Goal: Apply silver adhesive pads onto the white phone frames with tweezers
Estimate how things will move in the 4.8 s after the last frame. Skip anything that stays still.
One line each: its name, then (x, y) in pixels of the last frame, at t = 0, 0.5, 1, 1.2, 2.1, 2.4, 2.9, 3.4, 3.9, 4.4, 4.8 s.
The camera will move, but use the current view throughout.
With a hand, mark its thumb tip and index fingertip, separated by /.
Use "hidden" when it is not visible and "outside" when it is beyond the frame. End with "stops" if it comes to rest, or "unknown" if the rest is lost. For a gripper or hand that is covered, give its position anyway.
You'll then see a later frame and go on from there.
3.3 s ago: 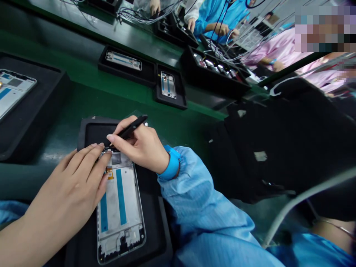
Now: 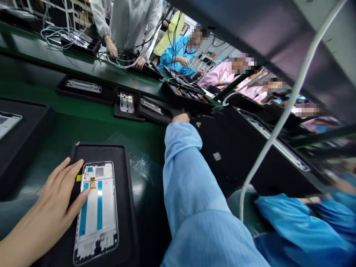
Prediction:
black tweezers: hidden hidden hidden (145, 140) (188, 181) (190, 181) (192, 190) (199, 181) (141, 162) (119, 163) (115, 157)
black tray with white phone frame: (127, 104) (127, 104) (120, 101) (110, 121) (87, 211) (91, 218) stops
small silver adhesive pad: hidden hidden hidden hidden hidden hidden (174, 197) (177, 189) (104, 174) (86, 182) (83, 184)
left hand: (85, 190)/(82, 162) (87, 194)/(85, 164) (81, 186)/(81, 160) (60, 166)/(48, 141) (65, 163)/(52, 137) (112, 198)/(122, 170) (164, 216)/(168, 200) (165, 211)/(169, 200) (115, 181)/(106, 187) (91, 189)/(79, 199) (88, 191)/(81, 192)

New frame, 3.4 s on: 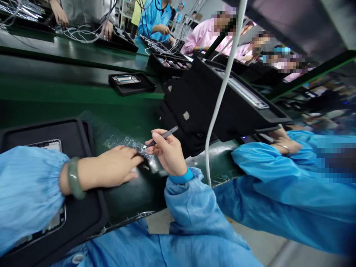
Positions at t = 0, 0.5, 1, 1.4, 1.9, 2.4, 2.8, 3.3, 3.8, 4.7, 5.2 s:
black tweezers: (162, 137) (74, 119) (47, 124) (41, 119) (53, 118) (52, 118) (53, 119) (56, 108) (55, 117) (50, 119) (50, 120)
small silver adhesive pad: (143, 150) (41, 141) (29, 154) (15, 153) (35, 142) (36, 143) (38, 144) (40, 145) (40, 145) hidden hidden
left hand: (136, 172)/(141, 163) (49, 144)/(51, 155) (35, 159)/(24, 171) (32, 162)/(34, 167) (31, 175)/(32, 152) (30, 174)/(33, 152) (28, 172)/(41, 151) (24, 169)/(45, 151) (27, 167)/(43, 148) (22, 167)/(43, 148) (28, 165)/(43, 147)
right hand: (152, 132)/(151, 133) (45, 120)/(58, 117) (12, 136)/(22, 122) (10, 122)/(30, 125) (22, 121)/(44, 128) (20, 122)/(44, 128) (21, 123)/(45, 128) (25, 110)/(47, 114) (31, 125)/(44, 123) (30, 127)/(36, 126) (28, 127)/(36, 127)

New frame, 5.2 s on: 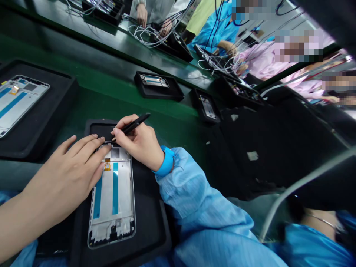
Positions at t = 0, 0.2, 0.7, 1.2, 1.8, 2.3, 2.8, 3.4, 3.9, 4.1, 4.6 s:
black tweezers: (131, 127) (130, 127) (117, 135) (132, 126) (123, 129) (122, 130) (131, 125) (133, 122) (133, 128) (136, 126) (133, 130)
right hand: (113, 130)/(116, 130) (113, 130)/(115, 131) (106, 135)/(105, 134) (111, 131)/(116, 129) (107, 134)/(110, 133) (106, 134)/(109, 133) (114, 129)/(117, 129) (113, 129)/(117, 128) (113, 131)/(116, 132) (114, 131)/(117, 130) (112, 140)/(113, 134)

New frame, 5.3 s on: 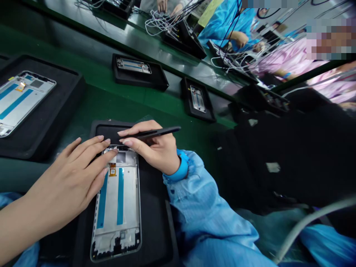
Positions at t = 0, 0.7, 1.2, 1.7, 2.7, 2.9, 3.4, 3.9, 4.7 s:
black tweezers: (151, 134) (140, 140) (133, 136) (133, 134) (134, 133) (134, 132) (146, 133) (157, 116) (203, 89)
black tray with white phone frame: (122, 200) (122, 200) (122, 200) (122, 200) (122, 200) (122, 200) (122, 200) (122, 200) (161, 86)
left hand: (105, 172)/(117, 153) (105, 172)/(117, 153) (104, 172)/(117, 152) (104, 172)/(117, 152) (103, 173)/(116, 152) (103, 173)/(116, 153) (103, 173)/(116, 153) (104, 175)/(114, 158) (92, 153)/(89, 126)
right hand: (121, 143)/(124, 136) (118, 144)/(118, 140) (113, 144)/(115, 139) (113, 142)/(116, 137) (113, 140)/(118, 136) (112, 141)/(117, 137) (123, 135)/(126, 137) (146, 117)/(142, 118) (198, 93)/(199, 97)

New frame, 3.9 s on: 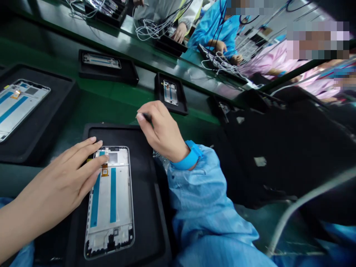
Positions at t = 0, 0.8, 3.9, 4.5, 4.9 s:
black tweezers: (146, 116) (192, 90) (221, 198) (223, 210) (220, 204)
black tray with white phone frame: (116, 199) (151, 89) (110, 72) stops
left hand: (97, 174)/(107, 159) (86, 155)/(83, 129) unknown
right hand: (135, 117)/(133, 119) (187, 94)/(190, 98) (216, 195)/(205, 188) (207, 201)/(207, 201) (208, 196)/(207, 197)

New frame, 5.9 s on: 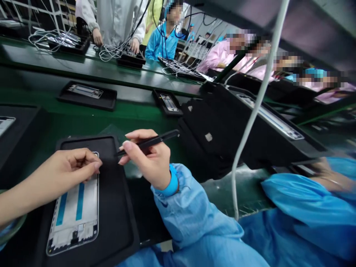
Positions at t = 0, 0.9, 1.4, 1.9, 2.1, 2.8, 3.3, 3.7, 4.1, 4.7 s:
black tweezers: (148, 143) (123, 158) (167, 130) (155, 135) (153, 134) (158, 142) (126, 144) (106, 146) (100, 148) (99, 149)
small silver adhesive pad: (100, 159) (97, 165) (137, 130) (128, 139) (127, 139) (131, 144) (99, 157) (80, 159) (76, 162) (76, 163)
left hand: (105, 164)/(99, 171) (102, 168)/(101, 173) (116, 128)/(111, 121) unknown
right hand: (119, 145)/(121, 139) (97, 167)/(97, 157) (156, 122)/(154, 124) (141, 131)/(143, 130) (139, 131)/(142, 131) (145, 139)/(147, 138) (107, 146)/(117, 146) (83, 148)/(100, 147) (76, 154)/(92, 152) (76, 155)/(92, 154)

